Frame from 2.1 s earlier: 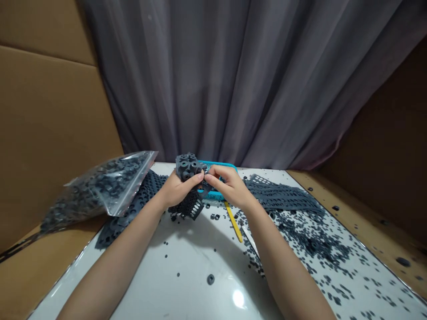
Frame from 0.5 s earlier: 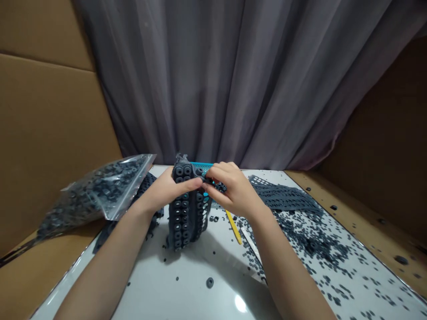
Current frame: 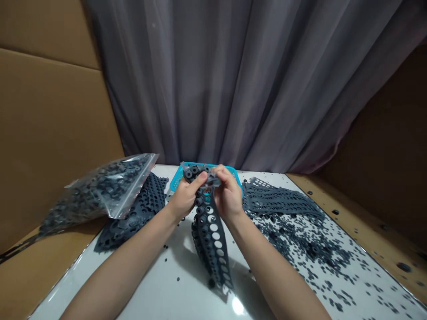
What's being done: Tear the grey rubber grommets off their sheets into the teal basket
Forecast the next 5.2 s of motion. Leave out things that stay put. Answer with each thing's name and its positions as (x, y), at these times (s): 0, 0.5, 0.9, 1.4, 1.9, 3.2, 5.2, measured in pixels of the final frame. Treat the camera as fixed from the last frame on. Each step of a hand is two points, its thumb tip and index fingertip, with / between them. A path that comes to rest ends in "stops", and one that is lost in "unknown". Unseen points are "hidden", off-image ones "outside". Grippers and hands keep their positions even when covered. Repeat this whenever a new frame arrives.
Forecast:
grey rubber grommet sheet: (207, 222) (201, 204) (197, 207) (197, 209) (201, 226) (190, 209) (184, 208)
left hand: (205, 170)/(207, 174) (207, 173)/(205, 176) (208, 178)/(206, 180) (215, 187)/(203, 189) (201, 172)/(197, 183) (195, 163)/(195, 170) (187, 157)/(183, 176)
right hand: (220, 168)/(224, 177) (219, 181)/(217, 178) (213, 181)/(217, 177) (209, 184)/(220, 195) (214, 173)/(223, 184) (222, 169)/(214, 178) (223, 162)/(227, 175)

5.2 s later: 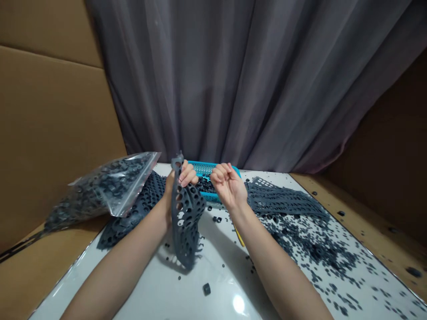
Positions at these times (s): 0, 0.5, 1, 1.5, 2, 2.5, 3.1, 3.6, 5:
grey rubber grommet sheet: (186, 209) (186, 200) (189, 176) (190, 185) (196, 201) (190, 198) (189, 188) (201, 193) (193, 199)
left hand: (190, 157)/(185, 176) (188, 157)/(185, 171) (186, 159)/(185, 158) (196, 167)/(193, 173) (210, 176)/(209, 181) (192, 159)/(185, 167) (196, 161)/(195, 162) (208, 175)/(210, 170) (202, 163)/(203, 171)
right hand: (227, 162)/(230, 176) (228, 165)/(227, 170) (249, 153)/(236, 169) (219, 176)/(222, 172) (204, 185)/(211, 192) (239, 159)/(239, 175) (212, 176)/(216, 174) (209, 177)/(217, 183) (197, 184)/(204, 184)

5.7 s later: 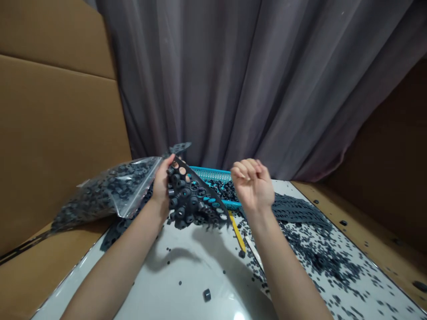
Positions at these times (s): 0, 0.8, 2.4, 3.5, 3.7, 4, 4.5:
grey rubber grommet sheet: (189, 194) (200, 196) (179, 179) (197, 199) (202, 211) (187, 207) (184, 182)
left hand: (180, 156)/(178, 170) (205, 169)/(205, 175) (176, 156)/(175, 160) (207, 178)/(204, 179) (196, 181)/(196, 179) (187, 162)/(181, 170) (188, 162)/(187, 167)
right hand: (252, 162)/(253, 176) (200, 191)/(206, 187) (231, 172)/(246, 185) (204, 193)/(216, 201) (214, 184)/(221, 198) (243, 163)/(244, 178) (217, 178)/(216, 178)

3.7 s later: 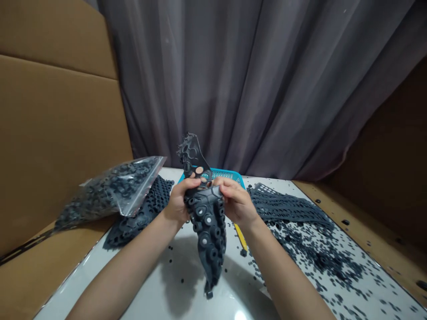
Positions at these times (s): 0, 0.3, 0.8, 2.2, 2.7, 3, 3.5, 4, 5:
grey rubber grommet sheet: (205, 209) (190, 205) (187, 181) (209, 217) (198, 189) (201, 193) (207, 207) (201, 189) (201, 193)
left hand: (199, 180)/(198, 178) (190, 161)/(184, 168) (191, 161)/(190, 166) (211, 169)/(209, 179) (202, 164)/(199, 171) (208, 170)/(206, 175) (217, 179)/(214, 187) (197, 163)/(196, 175) (209, 171)/(207, 184)
right hand: (217, 182)/(224, 196) (245, 162)/(246, 177) (220, 177)/(218, 176) (221, 173)/(223, 182) (223, 183)/(225, 177) (220, 178)/(222, 177) (213, 187)/(221, 199) (237, 166)/(240, 181) (209, 188)/(215, 194)

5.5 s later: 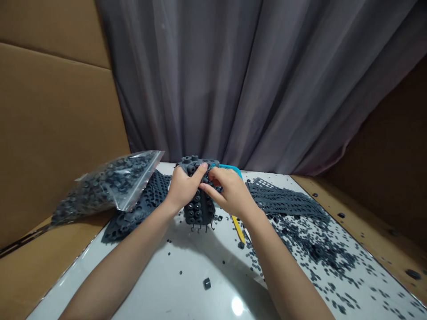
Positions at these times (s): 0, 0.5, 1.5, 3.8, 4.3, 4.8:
grey rubber grommet sheet: (199, 194) (198, 197) (194, 179) (197, 184) (196, 181) (199, 183)
left hand: (207, 164)/(205, 176) (211, 169)/(212, 174) (199, 157)/(196, 163) (205, 165)/(201, 175) (214, 179)/(209, 181) (203, 159)/(200, 172)
right hand: (202, 185)/(213, 186) (205, 186)/(214, 189) (224, 178)/(224, 174) (224, 172)/(225, 173) (208, 184)/(213, 191) (218, 170)/(222, 178)

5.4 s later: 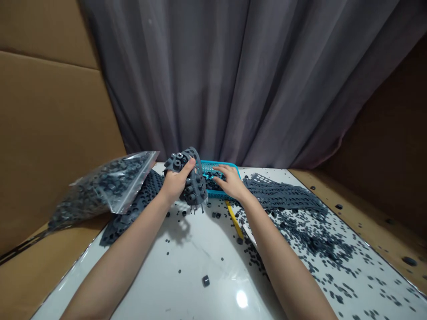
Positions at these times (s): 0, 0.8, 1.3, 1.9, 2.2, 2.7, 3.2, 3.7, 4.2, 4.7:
grey rubber grommet sheet: (189, 176) (193, 184) (199, 187) (187, 175) (185, 177) (197, 172) (199, 173) (193, 171) (194, 177) (192, 171)
left hand: (194, 159)/(193, 168) (209, 174)/(202, 189) (206, 163)/(207, 182) (191, 156)/(191, 168) (196, 162)/(193, 170) (202, 169)/(203, 159) (207, 176)/(208, 162) (202, 177)/(203, 171) (208, 170)/(205, 172) (198, 162)/(195, 163)
right hand: (214, 176)/(213, 172) (202, 183)/(209, 194) (207, 171)/(211, 184) (233, 157)/(227, 167) (236, 154)/(226, 168) (246, 151)/(228, 175) (228, 161)/(225, 171) (206, 180)/(215, 181) (203, 176)/(212, 185) (222, 173)/(222, 173)

